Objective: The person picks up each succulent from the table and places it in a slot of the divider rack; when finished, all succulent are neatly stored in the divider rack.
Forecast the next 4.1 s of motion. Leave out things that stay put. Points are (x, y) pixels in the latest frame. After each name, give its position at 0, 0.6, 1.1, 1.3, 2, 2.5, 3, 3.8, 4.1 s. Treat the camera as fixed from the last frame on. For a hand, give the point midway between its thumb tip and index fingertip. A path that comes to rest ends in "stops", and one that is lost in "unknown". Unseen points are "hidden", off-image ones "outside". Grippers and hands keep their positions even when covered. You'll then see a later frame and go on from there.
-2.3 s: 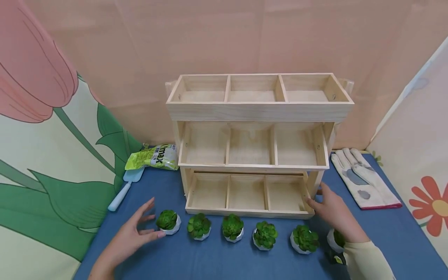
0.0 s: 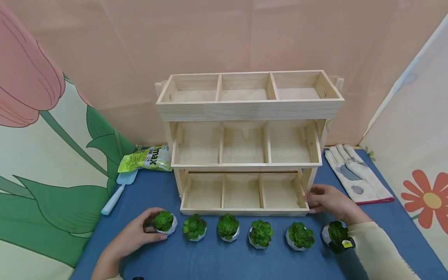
small green succulent in white pot: (165, 222) (164, 224) (165, 222) (167, 217) (183, 198) (199, 194) (204, 193) stops
left hand: (163, 222) (162, 223) (163, 221) (165, 217) (180, 198) (196, 193) (202, 193) (205, 190) (201, 188)

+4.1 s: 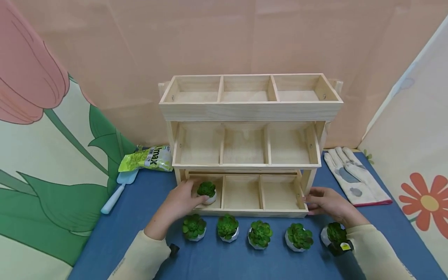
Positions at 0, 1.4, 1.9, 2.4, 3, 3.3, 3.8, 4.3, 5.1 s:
small green succulent in white pot: (195, 228) (195, 228) (195, 228) (195, 228) (194, 228) (194, 228) (194, 228) (193, 226) (196, 215)
left hand: (202, 188) (186, 225) (189, 226) (191, 227) (193, 228) (193, 228) (193, 228) (191, 227) (194, 214)

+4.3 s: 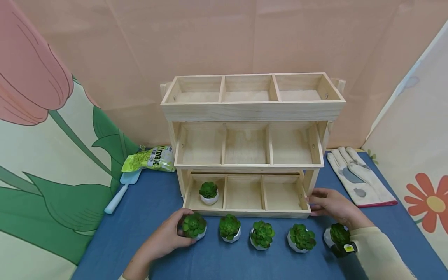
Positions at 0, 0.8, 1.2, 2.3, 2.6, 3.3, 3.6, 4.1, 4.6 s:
small green succulent in white pot: (195, 226) (198, 215) (213, 200) (245, 190) (248, 190) (249, 193) stops
left hand: (193, 227) (196, 214) (210, 200) (243, 191) (246, 190) (247, 192) (246, 191) (240, 190) (226, 203)

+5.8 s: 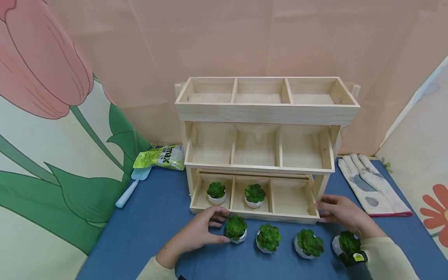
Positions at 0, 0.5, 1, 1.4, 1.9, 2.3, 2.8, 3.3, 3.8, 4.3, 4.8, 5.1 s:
small green succulent in white pot: (236, 229) (236, 229) (236, 229) (236, 230) (236, 229) (236, 229) (238, 228) (242, 216) (250, 208) (264, 200) (281, 193) (286, 191)
left hand: (226, 225) (229, 229) (231, 230) (232, 230) (233, 230) (233, 230) (235, 229) (239, 217) (246, 208) (260, 201) (278, 194) (284, 193)

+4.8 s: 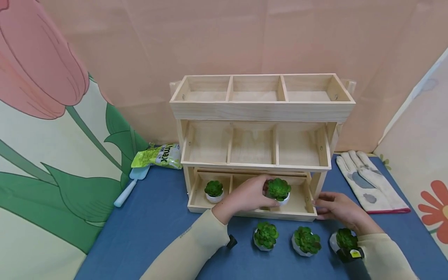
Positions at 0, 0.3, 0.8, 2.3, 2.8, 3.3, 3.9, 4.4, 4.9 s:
small green succulent in white pot: (279, 191) (283, 189) (288, 192) (295, 196) stops
left hand: (275, 192) (281, 191) (287, 196) (292, 195) (291, 191) (275, 193) (233, 197) (187, 190) (183, 191)

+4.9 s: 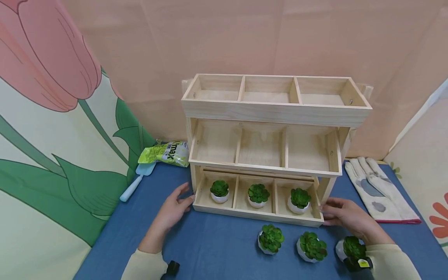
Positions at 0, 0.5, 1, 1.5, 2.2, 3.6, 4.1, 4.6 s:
right hand: (318, 202) (318, 202) (317, 202) (318, 202) (320, 199) (371, 221) (366, 236) (358, 246)

